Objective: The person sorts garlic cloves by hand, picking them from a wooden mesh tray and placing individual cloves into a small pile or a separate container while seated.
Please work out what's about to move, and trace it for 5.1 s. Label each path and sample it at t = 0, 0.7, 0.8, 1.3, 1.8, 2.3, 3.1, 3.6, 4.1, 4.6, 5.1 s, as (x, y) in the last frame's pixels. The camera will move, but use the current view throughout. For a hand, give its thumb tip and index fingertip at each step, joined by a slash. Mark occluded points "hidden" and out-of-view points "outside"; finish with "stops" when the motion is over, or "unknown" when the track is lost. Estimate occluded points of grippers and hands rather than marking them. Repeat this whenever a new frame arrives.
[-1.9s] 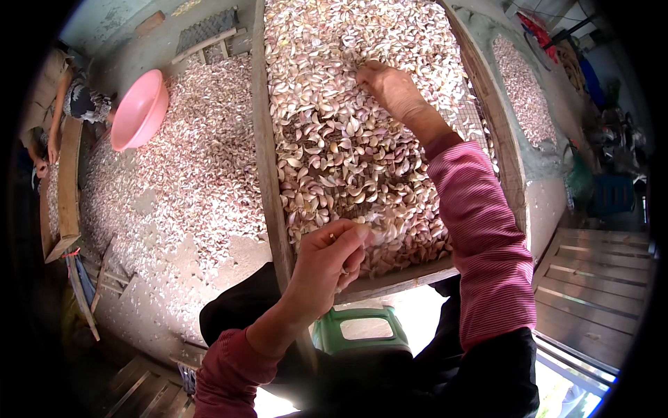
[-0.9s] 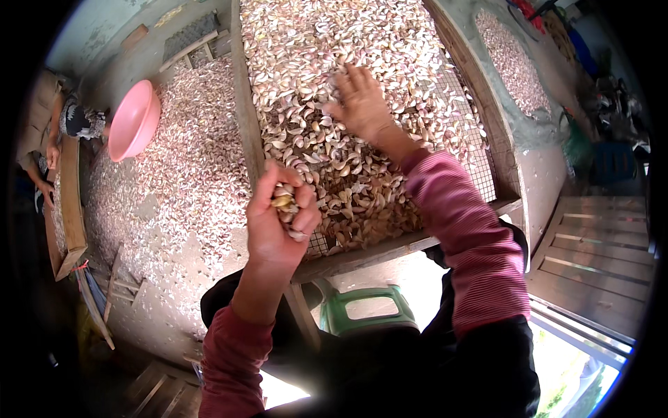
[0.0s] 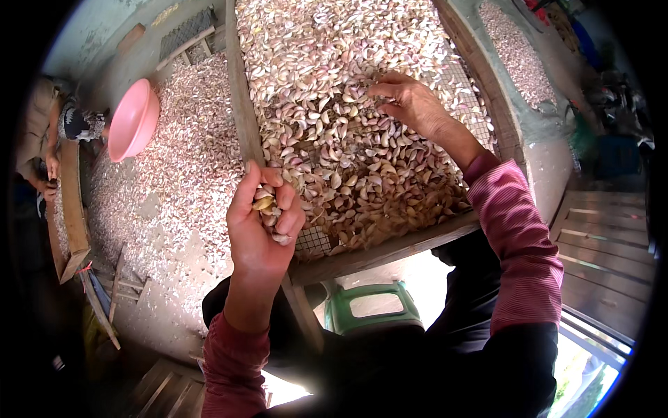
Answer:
handful of garlic cloves: (268, 210) (267, 208) (266, 206) (260, 206) (262, 199) (267, 195) (258, 193) (265, 193) (305, 200) hidden hidden
small pale garlic clove: hidden hidden hidden hidden hidden hidden (345, 154) (349, 137) (312, 183) hidden hidden
left hand: (246, 166)/(272, 182) (246, 167)/(271, 181) (245, 165)/(270, 179) (240, 165)/(263, 178) (243, 157)/(267, 172) (250, 155)/(271, 169) (239, 152)/(260, 166) (254, 149)/(272, 166) (299, 158)/(321, 174) (524, 162)/(524, 159) (416, 210)/(424, 204)
right hand: (383, 103)/(371, 91) (380, 100)/(380, 97) (376, 95)/(374, 90) (382, 143)/(371, 132) (351, 131)/(346, 132) (368, 156)/(367, 147) (349, 158)/(355, 150) (349, 133)/(345, 134) (326, 176)/(311, 169) (353, 233)/(345, 227) (450, 178)/(440, 173)

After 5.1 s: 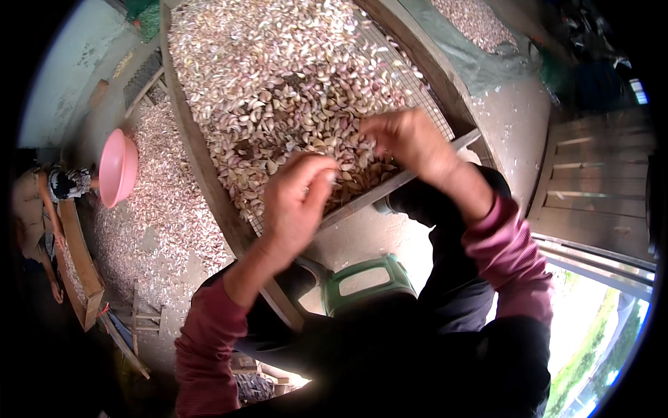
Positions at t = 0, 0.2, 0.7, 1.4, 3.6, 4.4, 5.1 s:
left hand: (329, 171)/(334, 164) (345, 163)/(351, 141) (325, 181)/(338, 151) (293, 191)/(297, 177) (277, 189)/(277, 174) (272, 183)/(271, 176) (257, 168)/(252, 160)
right hand: (369, 134)/(361, 133) (397, 74)/(390, 68) (375, 131)/(367, 127) (350, 148)/(349, 141) (356, 125)/(347, 111) (315, 124)/(305, 119) (301, 134)/(300, 102)

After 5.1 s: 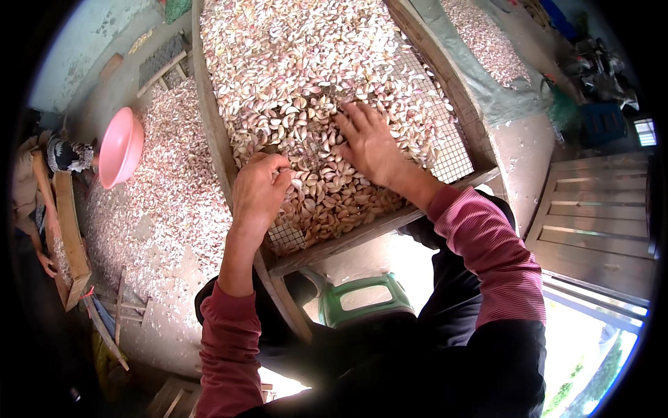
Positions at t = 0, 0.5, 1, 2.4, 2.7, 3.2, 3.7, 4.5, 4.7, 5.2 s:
small bunch of pale garlic cloves: hidden hidden hidden hidden (364, 149) (324, 171) (314, 173) (310, 166) hidden hidden
left hand: (287, 173)/(283, 164) (288, 180)/(283, 172) (292, 181)/(288, 174) (291, 179)/(287, 172) (291, 177)/(288, 170) (320, 168)/(322, 167) (313, 171)/(312, 182) (304, 167)/(312, 162) (331, 175)/(340, 174) (361, 203)/(362, 185)
right hand: (336, 146)/(339, 113) (400, 125)/(389, 113) (396, 132)/(385, 122) (372, 135)/(367, 129) (355, 139)/(354, 141) (325, 161)/(321, 171) (315, 146)/(309, 139) (334, 147)/(322, 145) (289, 114)/(281, 112) (242, 117)/(224, 110)

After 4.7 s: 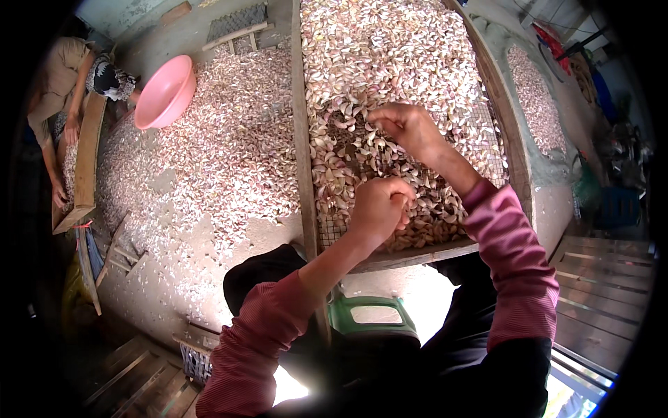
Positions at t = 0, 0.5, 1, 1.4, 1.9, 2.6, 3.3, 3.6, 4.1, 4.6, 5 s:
left hand: (404, 193)/(411, 196) (421, 227)/(425, 211) (429, 248)/(435, 239) (432, 259)/(431, 254) (432, 253)/(430, 249) (360, 176)/(373, 191) (385, 186)/(391, 199) (404, 202)/(408, 213) (360, 174)/(367, 185) (253, 125)/(267, 128) (255, 120)/(269, 124)
right hand: (380, 123)/(372, 119) (326, 108)/(310, 94) (325, 172)/(317, 142) (360, 139)/(349, 137) (343, 133)/(342, 124) (374, 136)/(371, 127) (354, 121)/(347, 113) (384, 118)/(375, 109) (334, 131)/(320, 124) (397, 147)/(382, 140) (354, 126)/(339, 125)

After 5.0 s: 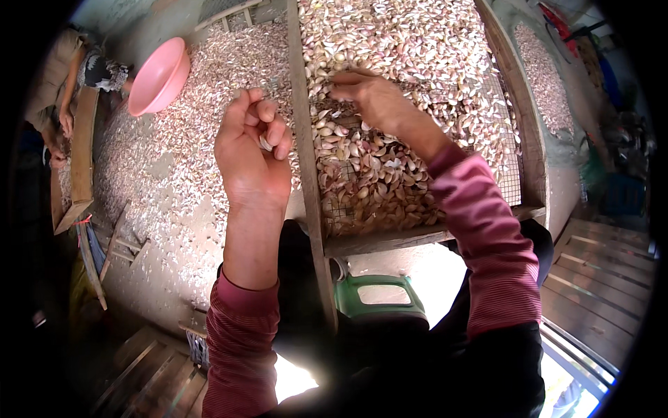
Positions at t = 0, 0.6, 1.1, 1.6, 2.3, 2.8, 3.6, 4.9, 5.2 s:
small bunch of pale garlic cloves: (265, 143) (267, 131) (269, 131) (270, 132) (272, 132) (280, 130) hidden hidden (331, 140)
cream garlic clove: hidden hidden hidden hidden hidden hidden (382, 114) (372, 136) (339, 104)
left hand: (241, 92)/(257, 96) (244, 86)/(260, 90) (241, 87)/(257, 90) (244, 86)/(260, 90) (246, 86)/(262, 89) (256, 84)/(271, 89) (315, 80)/(321, 93) (378, 147)/(379, 160) (334, 100)/(340, 101)
right hand: (352, 96)/(336, 96) (373, 175)/(360, 157) (323, 81)/(310, 75) (332, 80)/(325, 75) (383, 56)/(362, 49) (351, 86)/(344, 79) (386, 109)/(380, 104) (437, 129)/(432, 122) (387, 102)/(382, 99)

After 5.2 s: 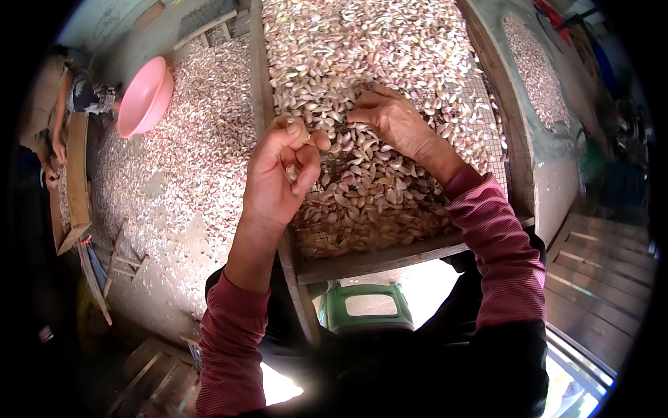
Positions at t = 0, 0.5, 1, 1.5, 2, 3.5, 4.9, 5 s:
small bunch of pale garlic cloves: (292, 172) (272, 169) (255, 166) (255, 157) (264, 163) hidden hidden hidden
white garlic clove: hidden hidden hidden hidden (354, 126) (339, 163) (390, 249) (389, 250)
left hand: (293, 130)/(299, 131) (258, 129)/(272, 121) (231, 126)/(248, 118) (232, 117)/(246, 110) (247, 120)/(259, 114) (326, 156)/(331, 173) (385, 240)/(384, 244) (385, 240)/(384, 243)
right hand: (360, 118)/(356, 115) (364, 134)/(360, 128) (377, 165)/(359, 162) (335, 150)/(329, 140) (355, 114)/(350, 110) (347, 161)/(343, 154) (367, 67)/(350, 64) (363, 71)/(345, 68)

